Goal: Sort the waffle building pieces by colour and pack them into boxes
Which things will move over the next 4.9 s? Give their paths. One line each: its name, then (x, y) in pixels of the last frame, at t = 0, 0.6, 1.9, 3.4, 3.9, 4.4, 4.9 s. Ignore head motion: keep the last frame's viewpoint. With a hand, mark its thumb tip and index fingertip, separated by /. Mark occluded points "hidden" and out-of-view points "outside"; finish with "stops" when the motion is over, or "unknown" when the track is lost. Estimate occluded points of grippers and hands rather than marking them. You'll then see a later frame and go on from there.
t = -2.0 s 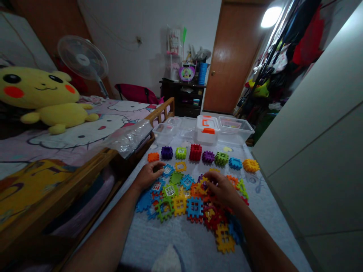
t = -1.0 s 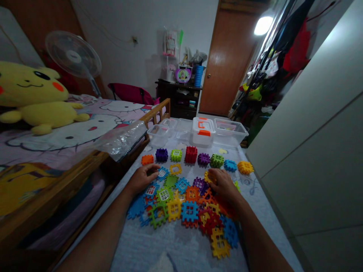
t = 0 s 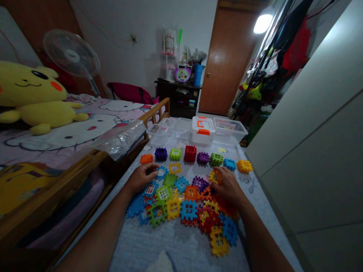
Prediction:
yellow waffle piece: (214, 177) (213, 176) (208, 179) (222, 179) (223, 179) (245, 163) (245, 163)
right hand: (213, 181)/(212, 170) (214, 178)/(211, 171) (210, 176)/(208, 170) (221, 183)/(223, 176) (222, 184)/(222, 175) (245, 170)/(243, 158) (248, 170)/(242, 157)

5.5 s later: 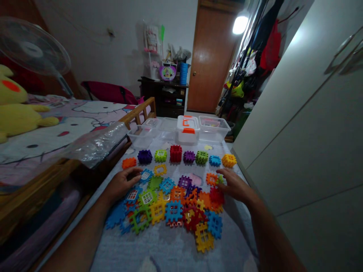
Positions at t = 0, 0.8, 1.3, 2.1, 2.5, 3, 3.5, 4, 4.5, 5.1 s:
red waffle piece: (217, 196) (216, 192) (216, 181) (198, 188) (198, 188) (198, 188) (198, 188) (198, 188) (198, 188) (199, 193)
red waffle piece: (195, 218) (195, 218) (195, 218) (195, 218) (198, 214) (203, 188) (202, 187) (201, 186) (200, 187) (200, 191)
right hand: (220, 183)/(216, 172) (215, 201)/(213, 191) (218, 181)/(218, 184) (203, 217)/(202, 214) (201, 209)/(203, 205) (206, 181)/(207, 184) (201, 188)/(204, 185) (198, 189)/(201, 185) (198, 190)/(200, 186) (197, 202)/(195, 191)

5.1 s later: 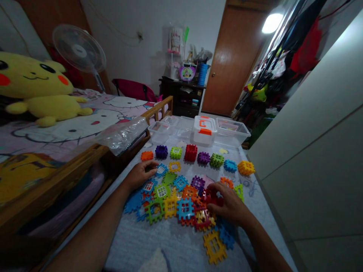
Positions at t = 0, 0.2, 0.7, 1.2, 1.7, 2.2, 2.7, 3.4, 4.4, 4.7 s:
red waffle piece: (212, 196) (212, 196) (211, 197) (195, 150) (192, 149) stops
red waffle piece: (213, 194) (213, 194) (212, 195) (196, 148) (192, 147) stops
solid orange waffle piece: (231, 206) (231, 206) (231, 206) (231, 206) (231, 206) (231, 206) (220, 204) (218, 192) (227, 184) (226, 183)
right hand: (210, 205)/(208, 193) (210, 205)/(208, 193) (212, 204)/(207, 191) (195, 153)/(193, 144) (192, 152)/(190, 142) (227, 175)/(225, 168) (218, 214)/(214, 197) (220, 196)/(220, 194) (227, 189)/(226, 176) (227, 189)/(224, 177)

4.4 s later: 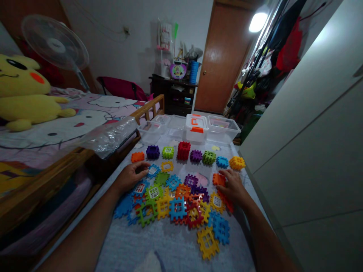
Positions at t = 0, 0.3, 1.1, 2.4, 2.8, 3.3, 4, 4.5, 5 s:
solid orange waffle piece: (219, 180) (218, 179) (218, 180) (198, 188) (156, 160) (135, 153) (137, 156) stops
orange waffle frame piece: (219, 181) (218, 181) (217, 181) (198, 189) (156, 162) (135, 155) (136, 157) stops
left hand: (150, 171)/(150, 167) (151, 171)/(150, 167) (151, 171)/(150, 168) (194, 196)/(199, 181) (154, 169)/(157, 155) (136, 160)/(137, 150) (145, 167)/(147, 155) (180, 188)/(186, 183) (183, 192)/(187, 187)
right hand: (219, 185)/(218, 173) (219, 185)/(217, 173) (220, 185)/(217, 173) (199, 196)/(198, 174) (209, 186)/(210, 168) (211, 183)/(211, 171) (209, 185)/(207, 176) (202, 202)/(199, 192) (206, 193)/(206, 195)

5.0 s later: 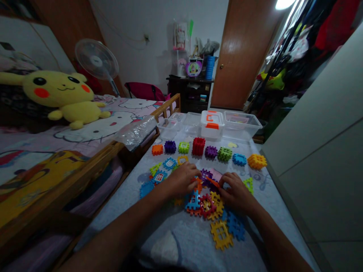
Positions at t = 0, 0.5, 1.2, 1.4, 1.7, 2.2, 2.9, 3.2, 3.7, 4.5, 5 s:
red waffle piece with round hole: (208, 205) (206, 204) (215, 192) (215, 193) (215, 193) (215, 191) (211, 193) (200, 196) (209, 186) (224, 181) (225, 180)
red waffle piece with round hole: hidden hidden (196, 205) (197, 203) (199, 201) (203, 197) (197, 197) (198, 197) (208, 188) (224, 183) (225, 182)
orange waffle window piece: hidden hidden (196, 200) (200, 201) (201, 204) (195, 184) stops
orange waffle window piece: (199, 185) (186, 181) stops
blue waffle window piece: (193, 202) (191, 201) (182, 188) (179, 185) stops
left hand: (198, 185)/(201, 180) (193, 210)/(201, 193) (191, 203)/(197, 189) (197, 212)/(199, 209) (199, 211)/(198, 212) (198, 187)/(199, 186) (190, 196)/(192, 188) (191, 204)/(199, 188) (187, 190)/(191, 178) (160, 165)/(159, 162) (159, 165)/(158, 163)
right hand: (220, 188)/(220, 190) (206, 216)/(200, 193) (214, 197)/(209, 184) (216, 199)/(210, 185) (215, 199)/(210, 184) (216, 194)/(212, 182) (207, 200)/(207, 187) (193, 208)/(200, 190) (210, 194)/(207, 181) (221, 187)/(221, 177) (223, 185)/(223, 177)

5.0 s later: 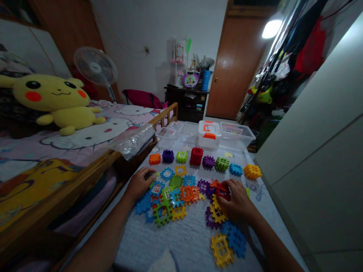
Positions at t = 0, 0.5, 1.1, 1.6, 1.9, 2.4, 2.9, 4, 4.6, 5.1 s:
red waffle piece with round hole: (223, 191) (199, 151) stops
red waffle piece with round hole: (223, 193) (199, 153) stops
orange waffle window piece: (192, 194) (192, 194) (192, 194) (191, 194) (196, 192) (212, 188) (193, 193) (197, 195) (215, 187) (206, 188)
orange waffle window piece: (186, 193) (186, 193) (186, 193) (186, 193) (186, 193) (186, 193) (189, 194) (194, 196) (213, 188) (203, 189)
right hand: (221, 196)/(221, 188) (200, 156)/(201, 149) (201, 157)/(202, 145) (190, 203)/(187, 190) (193, 190)/(191, 192) (213, 182)/(211, 182) (194, 202)/(191, 193) (197, 200)/(194, 186) (215, 194)/(211, 181) (206, 195)/(203, 180)

